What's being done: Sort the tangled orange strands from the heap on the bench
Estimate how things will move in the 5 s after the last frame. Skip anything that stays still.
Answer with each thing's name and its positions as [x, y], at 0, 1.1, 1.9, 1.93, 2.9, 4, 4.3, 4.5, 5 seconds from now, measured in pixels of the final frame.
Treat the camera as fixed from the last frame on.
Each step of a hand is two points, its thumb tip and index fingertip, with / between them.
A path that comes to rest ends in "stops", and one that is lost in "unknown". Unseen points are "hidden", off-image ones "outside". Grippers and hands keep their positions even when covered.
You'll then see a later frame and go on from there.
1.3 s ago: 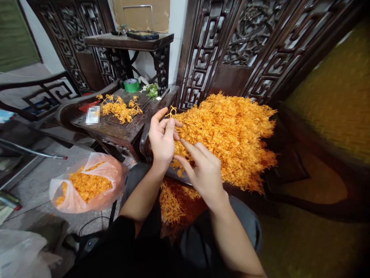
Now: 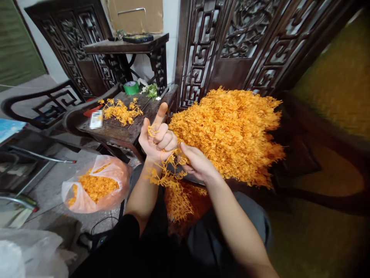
branching orange sprig: [166, 170] [187, 155] [184, 153] [182, 155] [183, 166] [190, 184] [191, 212] [164, 196] [162, 153]
left hand: [143, 115]/[162, 105] [199, 135]/[194, 126] [193, 136]/[188, 138] [192, 136]/[188, 139] [195, 144]/[193, 146] [196, 186]/[197, 186] [189, 234]/[189, 225] [189, 176]/[190, 175] [166, 131]/[159, 134]

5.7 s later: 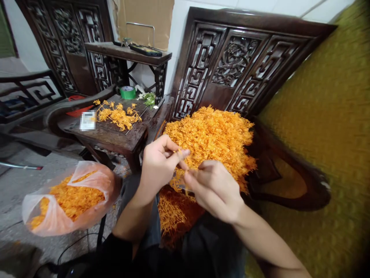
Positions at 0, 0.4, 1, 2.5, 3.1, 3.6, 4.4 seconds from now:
branching orange sprig: [180, 176] [170, 171] [185, 158] [220, 187] [220, 179] [214, 178] [254, 186]
left hand: [187, 143]/[173, 146] [177, 134]/[162, 138] [195, 140]/[185, 134] [200, 161]/[201, 157] [219, 165]/[222, 152] [216, 163]/[221, 151] [188, 141]/[184, 144]
right hand: [187, 187]/[177, 186] [234, 122]/[236, 112] [189, 156]/[188, 158] [228, 163]/[225, 164] [228, 164]/[227, 168] [222, 162]/[217, 164] [270, 165]/[259, 168]

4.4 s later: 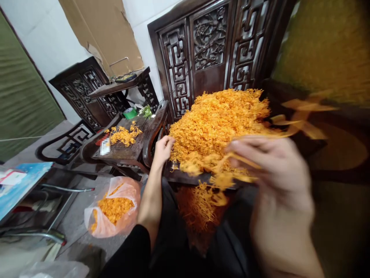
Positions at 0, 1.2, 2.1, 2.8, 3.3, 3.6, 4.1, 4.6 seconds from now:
branching orange sprig: [223, 168] [179, 153] [207, 161] [204, 159] [197, 169] [197, 168] [185, 153] [179, 161]
left hand: [176, 140]/[175, 144] [187, 130]/[201, 133] [194, 151]/[192, 141] [199, 157]/[195, 142] [205, 151]/[203, 149] [203, 156]/[197, 160] [189, 141]/[188, 144] [186, 146]/[183, 148]
right hand: [229, 143]/[228, 149] [199, 157]/[188, 158] [191, 142]/[196, 148] [189, 144]/[192, 135] [201, 136]/[207, 126] [224, 120]/[223, 134] [201, 107]/[206, 103] [171, 132]/[185, 131]

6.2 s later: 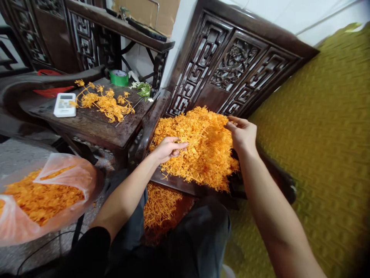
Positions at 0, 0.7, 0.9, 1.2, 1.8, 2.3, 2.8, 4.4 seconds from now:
branching orange sprig: [184, 151] [187, 155] [189, 158] [190, 158] [184, 152] [186, 147] [195, 153] [191, 152]
left hand: [188, 144]/[182, 144] [195, 141]/[187, 141] [193, 144]/[188, 144] [194, 146]/[188, 144] [185, 137]/[178, 138] [187, 135]/[185, 136] [201, 149]/[187, 145] [192, 152]/[183, 146]
right hand: [226, 121]/[228, 117] [194, 136]/[192, 139] [195, 137]/[202, 146] [199, 140]/[207, 144] [232, 120]/[230, 122] [217, 136]/[216, 136] [196, 152]/[203, 158] [225, 134]/[225, 126]

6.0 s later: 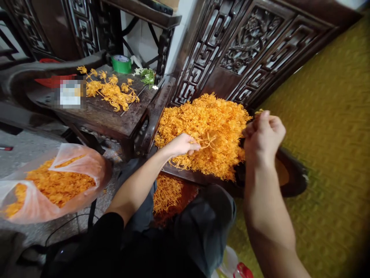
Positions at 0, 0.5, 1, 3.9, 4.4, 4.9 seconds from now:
branching orange sprig: [203, 143] [199, 148] [195, 142] [158, 222] [158, 222] hidden
branching orange sprig: [108, 90] [108, 90] [108, 90] [107, 64] [100, 22] [143, 64]
small orange sprig: hidden hidden hidden [114, 81] [112, 57] [119, 69]
left hand: [202, 147]/[195, 153] [202, 155]/[196, 158] [200, 129]/[202, 134] unknown

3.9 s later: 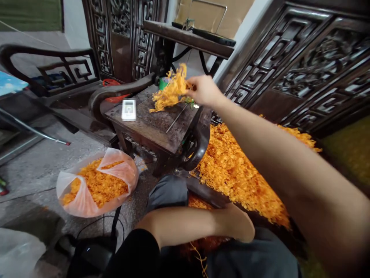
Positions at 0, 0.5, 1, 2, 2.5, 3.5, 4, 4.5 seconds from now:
branching orange sprig: [173, 88] [193, 57] [217, 92] outside outside [294, 193] [310, 211] [296, 215]
small orange sprig: [164, 99] [172, 81] [174, 90] [172, 101] stops
right hand: [183, 94]/[185, 93] [199, 67]/[200, 71] [236, 90]/[231, 94] outside outside outside [335, 177]/[309, 158] outside/[362, 180]

